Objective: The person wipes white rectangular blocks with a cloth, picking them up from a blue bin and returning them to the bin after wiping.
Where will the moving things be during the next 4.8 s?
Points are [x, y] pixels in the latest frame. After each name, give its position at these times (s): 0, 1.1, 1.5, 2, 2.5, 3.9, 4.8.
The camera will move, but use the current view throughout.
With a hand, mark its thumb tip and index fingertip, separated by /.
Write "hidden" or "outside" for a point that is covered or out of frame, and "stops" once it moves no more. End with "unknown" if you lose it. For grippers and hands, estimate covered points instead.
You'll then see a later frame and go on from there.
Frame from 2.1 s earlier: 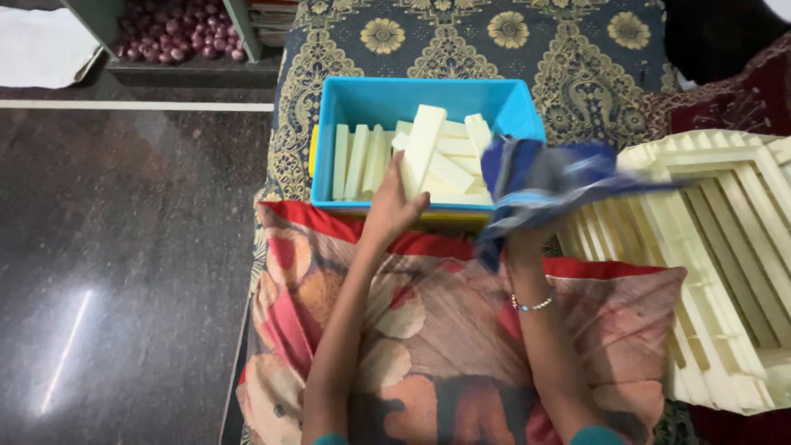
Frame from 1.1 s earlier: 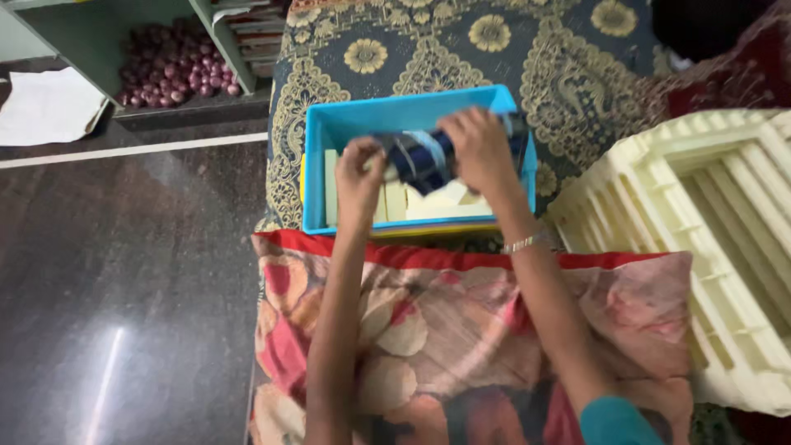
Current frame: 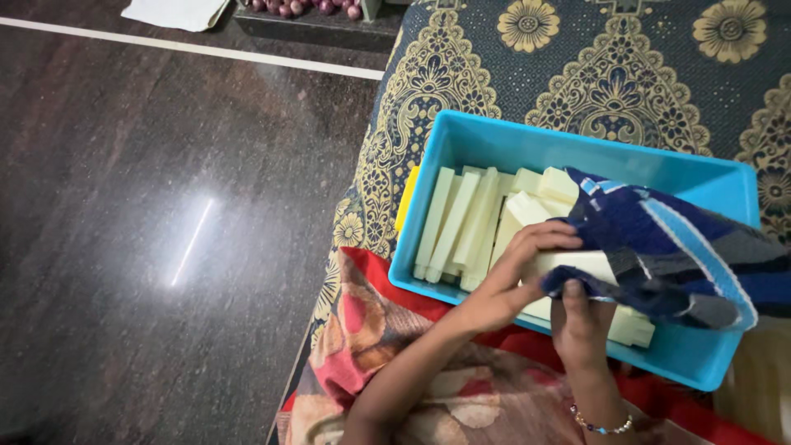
blue striped cloth: [667, 253] [553, 203] [564, 202] [583, 218] [559, 217] [629, 206] [570, 272]
white rectangular plastic block: [578, 266] hidden hidden hidden hidden [568, 293] [550, 301]
left hand: [549, 290]/[573, 247] [552, 271]/[552, 252] [549, 264]/[549, 253] [554, 269]/[551, 257] [540, 258]/[541, 232] [573, 313]/[565, 229] [548, 325]/[527, 273]
right hand: [571, 284]/[583, 258] [562, 273]/[586, 239] [556, 276]/[582, 243] [557, 290]/[592, 257] [539, 291]/[611, 239] [585, 276]/[646, 242] [601, 330]/[604, 305]

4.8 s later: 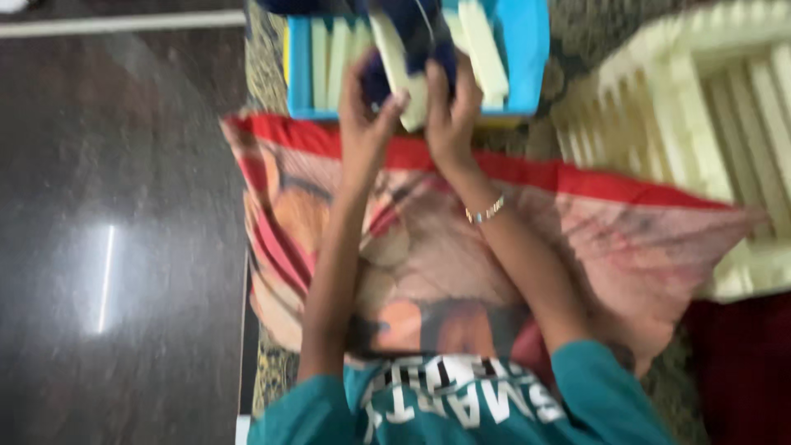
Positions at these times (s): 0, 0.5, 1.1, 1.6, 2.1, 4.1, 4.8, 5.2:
blue striped cloth: [402, 31] [444, 23] [484, 16] outside [416, 22] [434, 83] [405, 61] [422, 74]
white rectangular plastic block: [398, 68] [407, 71] [416, 74] outside outside hidden outside [391, 11]
right hand: [435, 69]/[437, 55] [441, 141]/[450, 146] [547, 19]/[547, 15] outside [425, 39]/outside [420, 89]/[452, 40] [396, 42]/[408, 41] [441, 22]/[410, 29]

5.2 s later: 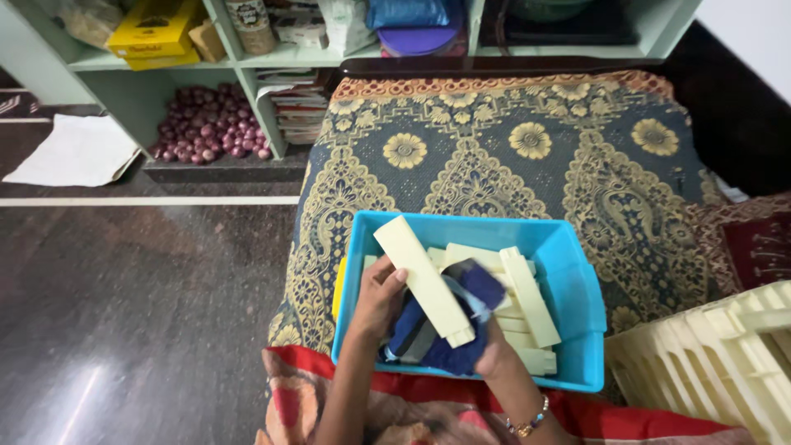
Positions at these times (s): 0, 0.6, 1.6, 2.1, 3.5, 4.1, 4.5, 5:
blue striped cloth: [447, 328] [449, 318] [443, 360] [427, 336] [430, 314] [437, 319] [447, 317] [450, 319]
white rectangular plastic block: [424, 282] [412, 260] [390, 275] [377, 254] [420, 258] [500, 263] [468, 262] [487, 260]
left hand: [404, 271]/[413, 255] [414, 272]/[409, 256] [421, 303]/[432, 269] [407, 256]/[396, 244] [410, 288]/[407, 240] [433, 294]/[439, 258] [466, 300]/[456, 267] [465, 302]/[453, 283]
right hand: [465, 287]/[437, 288] [444, 315]/[463, 256] [447, 326]/[429, 295] [432, 308]/[448, 273] [421, 314]/[446, 291] [460, 301]/[465, 291] [447, 307]/[462, 287] [457, 299]/[468, 286]

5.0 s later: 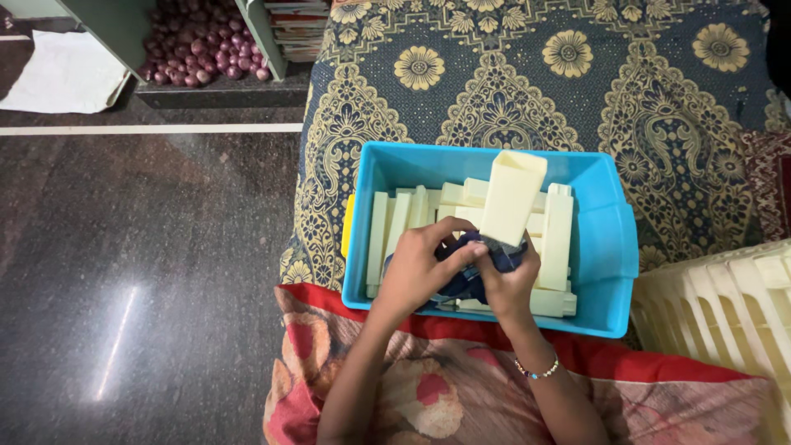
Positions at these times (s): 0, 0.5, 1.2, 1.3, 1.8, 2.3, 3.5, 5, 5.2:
blue striped cloth: [467, 266] [435, 270] [685, 217] [595, 202] [476, 241] [473, 253] [484, 219] [495, 196] [493, 201]
white rectangular plastic block: [510, 201] [409, 203] [385, 187] [423, 195] [439, 197] [481, 387] [454, 198] [478, 272] [489, 283]
left hand: [485, 249]/[471, 227] [410, 203]/[405, 190] [377, 195]/[360, 185] [416, 198]/[400, 183] [440, 201]/[432, 188] [474, 396]/[507, 366] [455, 218]/[440, 190] [484, 241]/[477, 215] [485, 245]/[485, 223]
right hand: [475, 244]/[487, 230] [450, 268]/[459, 235] [772, 255]/[756, 211] [608, 212]/[630, 182] [486, 262]/[471, 202] [497, 228]/[509, 216] [512, 250]/[510, 222] [491, 249]/[534, 186] [485, 248]/[520, 189]

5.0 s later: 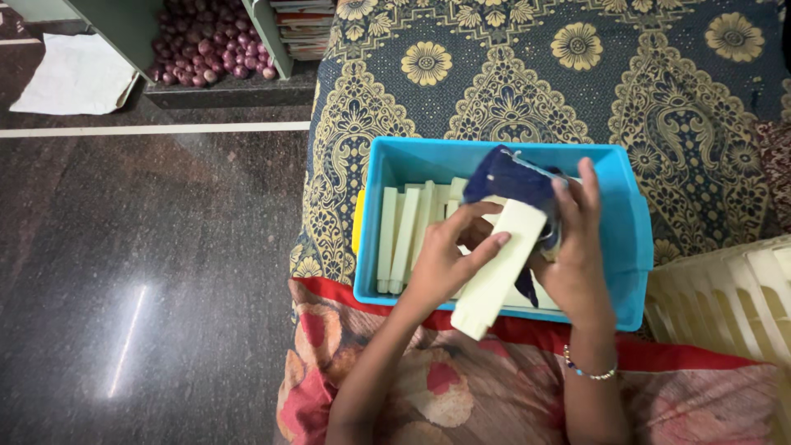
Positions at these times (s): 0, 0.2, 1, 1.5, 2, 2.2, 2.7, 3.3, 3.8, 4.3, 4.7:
blue striped cloth: [517, 192] [514, 197] [501, 238] [511, 264] [507, 261] [503, 258] [515, 264] [484, 251] [445, 267] [464, 378] [513, 355]
white rectangular plastic block: [499, 268] [511, 279] [468, 190] [456, 213] [446, 218] [447, 219] [458, 227] [426, 199] [403, 189] [352, 338] [392, 266]
left hand: [505, 237]/[497, 211] [507, 241]/[506, 219] [454, 226]/[425, 172] [407, 210]/[385, 194] [405, 186]/[385, 160] [400, 186]/[396, 176] [370, 199]/[391, 181] [322, 179]/[342, 167] [428, 198]/[446, 194] [346, 381]/[388, 330] [362, 247]/[395, 237]
right hand: [512, 245]/[558, 181] [505, 244]/[544, 185] [501, 249]/[522, 212] [519, 239]/[546, 203] [481, 252]/[511, 229] [481, 252]/[513, 232] [512, 248]/[543, 230] [480, 232]/[489, 206] [445, 256]/[453, 228] [469, 371]/[481, 327] [546, 301]/[563, 291]

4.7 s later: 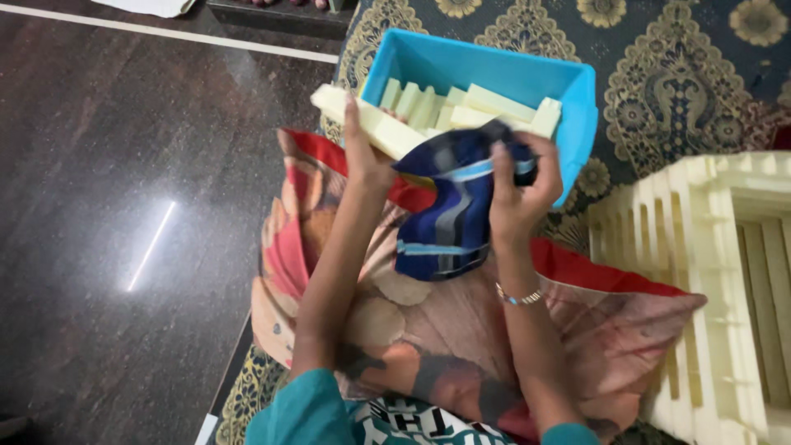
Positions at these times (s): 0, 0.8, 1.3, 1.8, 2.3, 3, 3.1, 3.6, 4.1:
blue striped cloth: [455, 198] [452, 195] [461, 163] [453, 171] [480, 164] [507, 144] [515, 154] [517, 160] [487, 157]
white rectangular plastic block: [373, 126] [432, 72] [410, 75] [440, 80] [464, 91] [489, 101] [499, 120] [519, 92] [479, 86]
left hand: [348, 95]/[381, 102] [425, 47]/[410, 40] [408, 54]/[387, 56] [442, 63]/[434, 61] [469, 98]/[464, 79] [487, 128]/[493, 85] [493, 137]/[501, 88] [455, 80]/[457, 55] [448, 70]/[431, 48]
right hand: [492, 148]/[510, 146] [475, 148]/[486, 125] [506, 128]/[521, 108] [492, 131]/[506, 117] [515, 139]/[530, 113] [548, 122]/[553, 96] [551, 124]/[552, 105] [565, 120]/[572, 106] [518, 119]/[553, 93]

